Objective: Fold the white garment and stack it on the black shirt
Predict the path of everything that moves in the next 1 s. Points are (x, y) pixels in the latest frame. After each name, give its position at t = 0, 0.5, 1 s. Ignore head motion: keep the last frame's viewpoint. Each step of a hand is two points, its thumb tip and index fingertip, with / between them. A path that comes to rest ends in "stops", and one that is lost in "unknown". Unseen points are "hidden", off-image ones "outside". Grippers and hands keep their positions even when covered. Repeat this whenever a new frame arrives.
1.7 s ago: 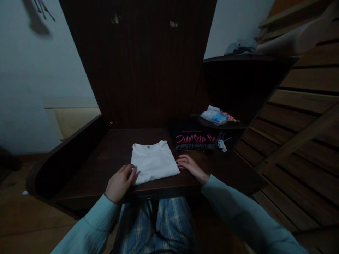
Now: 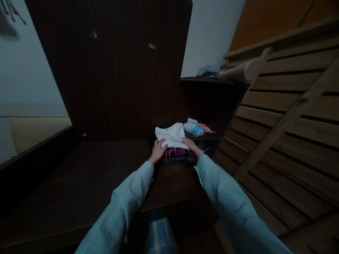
left hand: (168, 145)/(165, 139) (167, 161)/(164, 149) (167, 161)/(163, 150)
right hand: (181, 141)/(180, 139) (178, 138)/(177, 132) (170, 138)/(170, 131)

